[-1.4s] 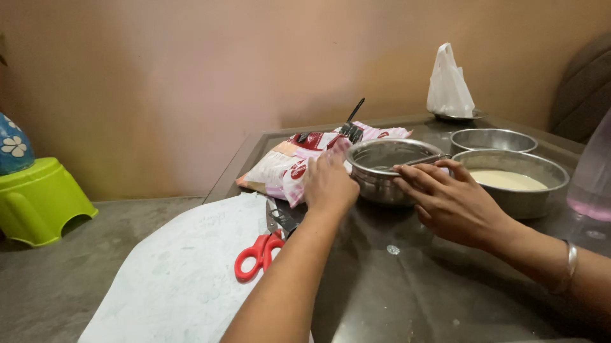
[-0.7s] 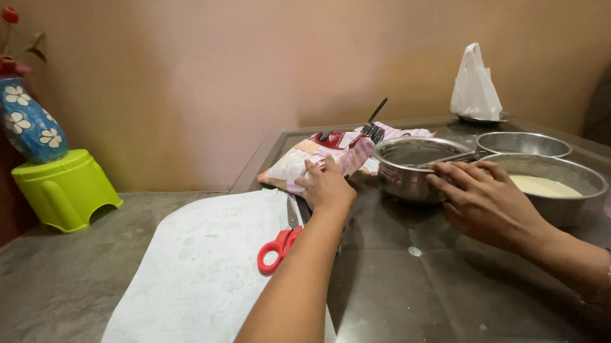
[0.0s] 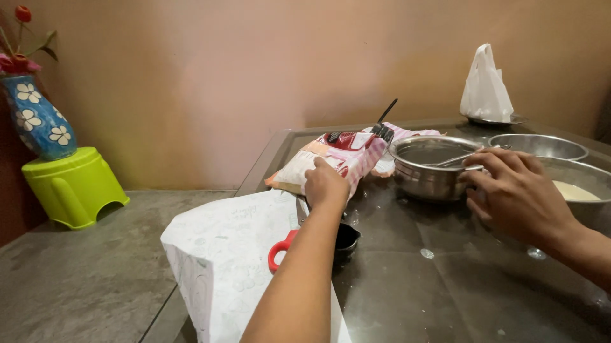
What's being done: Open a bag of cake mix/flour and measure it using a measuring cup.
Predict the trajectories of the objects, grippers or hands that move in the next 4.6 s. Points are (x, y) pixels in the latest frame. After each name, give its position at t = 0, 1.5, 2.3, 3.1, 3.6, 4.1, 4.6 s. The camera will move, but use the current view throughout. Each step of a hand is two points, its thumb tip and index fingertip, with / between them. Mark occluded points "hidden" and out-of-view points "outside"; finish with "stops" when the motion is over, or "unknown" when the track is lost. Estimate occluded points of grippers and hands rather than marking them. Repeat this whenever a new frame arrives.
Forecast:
pink and peach cake mix bag: (327, 162) (337, 169) (344, 168) (344, 168) (344, 168) (344, 168) (351, 170)
black measuring cup: (344, 245) (344, 245) (343, 250) (349, 231) (347, 214) (342, 214) (298, 215)
round steel pot with utensil: (437, 168) (450, 172) stops
left hand: (341, 179)/(319, 165) (342, 177)/(310, 163) (319, 179)/(288, 175) (310, 178)/(288, 180) (307, 182)/(293, 184) (278, 168)/(276, 165) (334, 144)/(333, 147)
right hand: (469, 198)/(468, 180) (388, 214)/(380, 172) (363, 250)/(339, 227) (378, 234)/(370, 215) (375, 226)/(370, 205) (367, 221)/(364, 204) (336, 223)/(324, 205)

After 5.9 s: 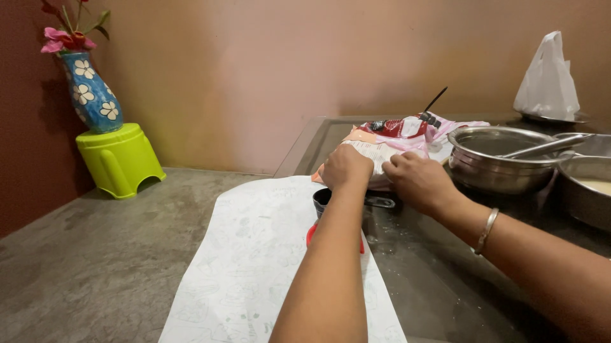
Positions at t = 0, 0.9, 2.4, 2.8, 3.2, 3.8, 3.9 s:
pink and peach cake mix bag: (378, 155) (390, 153) (394, 152) (398, 147) (410, 147) stops
left hand: (360, 162)/(354, 159) (368, 170)/(350, 151) (344, 119)/(348, 117) (346, 111)/(352, 112) (370, 105)/(364, 102) (376, 86)/(368, 89) (376, 83)/(369, 85)
right hand: (396, 180)/(393, 171) (414, 134)/(424, 132) (435, 167)/(448, 153) (436, 157)/(441, 147) (448, 142)/(456, 116) (414, 118)/(421, 101) (416, 115)/(420, 100)

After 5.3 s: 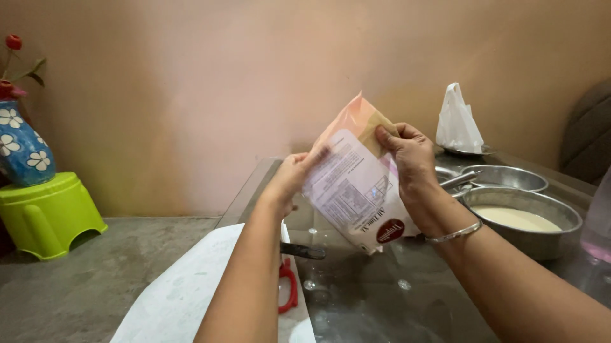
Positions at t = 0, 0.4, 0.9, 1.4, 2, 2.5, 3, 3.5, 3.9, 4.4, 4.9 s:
pink and peach cake mix bag: (361, 179) (360, 181) (357, 203) (371, 216) (382, 214) (422, 228) (430, 238) (429, 243) (435, 269) (434, 270) (424, 270)
left hand: (326, 147)/(324, 159) (293, 166)/(295, 168) (295, 156)/(289, 155) (327, 147)/(322, 147) (328, 150)/(355, 169) (374, 171)/(362, 187) (399, 192)/(402, 216) (396, 212)/(392, 227) (389, 202)/(381, 211) (371, 213)/(367, 211) (360, 211)/(357, 209)
right hand: (382, 125)/(383, 132) (396, 125)/(394, 135) (396, 142)/(390, 133) (339, 172)/(353, 145) (368, 177)/(372, 174) (422, 189)/(433, 187) (410, 189)/(420, 192) (409, 201)/(411, 207) (404, 226)/(409, 224) (384, 219)/(384, 217) (376, 213)/(375, 229)

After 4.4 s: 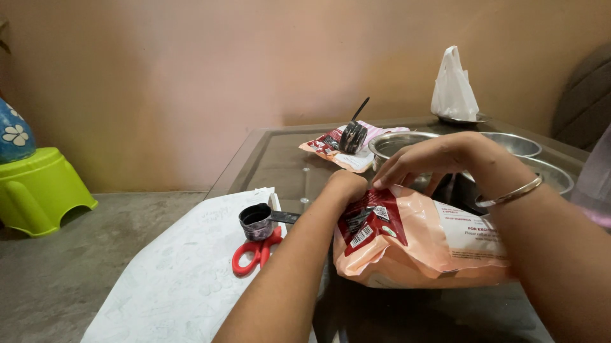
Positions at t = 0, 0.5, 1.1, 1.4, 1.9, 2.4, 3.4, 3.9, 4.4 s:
pink and peach cake mix bag: (422, 238) (412, 238) (416, 238) (429, 212) (397, 179) (388, 179) (388, 181) (381, 186) (378, 177)
left hand: (360, 184)/(356, 183) (349, 183)/(346, 181) (350, 158)/(344, 161) (368, 127)/(366, 142) (344, 112)/(344, 115) (304, 117)/(311, 118) (383, 132)/(373, 112) (391, 128)/(390, 122) (377, 125)/(379, 115)
right hand: (372, 186)/(373, 186) (364, 181)/(364, 198) (372, 168)/(392, 180) (385, 139)/(398, 133) (357, 137)/(368, 117) (358, 122)/(368, 119) (414, 130)/(409, 119) (419, 123)/(414, 115) (411, 115)/(401, 107)

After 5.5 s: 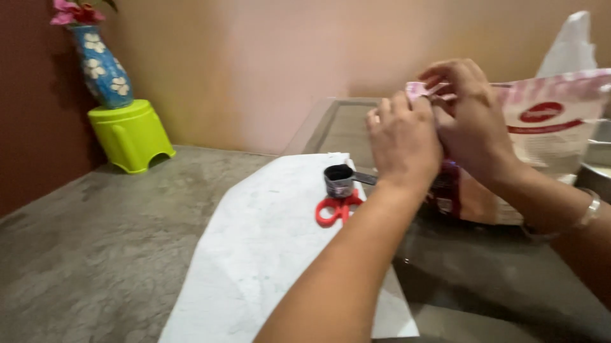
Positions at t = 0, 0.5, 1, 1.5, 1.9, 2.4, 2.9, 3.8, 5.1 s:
pink and peach cake mix bag: (506, 152) (490, 150) stops
black measuring cup: (340, 181) (340, 181) (334, 179) hidden hidden hidden (330, 179) stops
red-handled scissors: (342, 202) (342, 202) (342, 202) (371, 218) (371, 216) (383, 214) (388, 214) (494, 174) outside
left hand: (423, 113)/(416, 99) (408, 143)/(403, 141) (393, 183)/(395, 182) (370, 189)/(368, 187) (370, 190)/(368, 187) (371, 193)/(377, 192) (370, 201)/(374, 195) (422, 176)/(435, 165) (545, 41)/(494, 6)
right hand: (433, 99)/(426, 76) (422, 136)/(425, 125) (403, 180)/(399, 159) (374, 215)/(368, 190) (366, 224)/(359, 198) (370, 220)/(376, 204) (396, 226)/(415, 205) (544, 175)/(546, 170) outside

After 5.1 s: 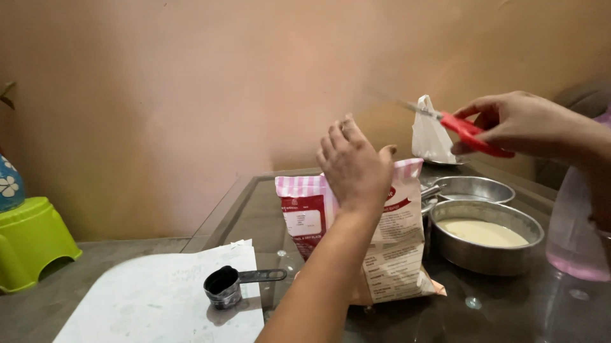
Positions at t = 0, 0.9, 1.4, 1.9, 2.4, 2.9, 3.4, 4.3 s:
red-handled scissors: (444, 119) (481, 142) (476, 147) (470, 151) (464, 156) (458, 156) (453, 157) (451, 158)
left hand: (388, 144)/(346, 119) (407, 157)/(404, 154) (393, 156)/(396, 153) (399, 155)/(396, 156) (403, 158)/(404, 155) stops
right hand: (452, 150)/(459, 126) (509, 168)/(494, 141) unknown

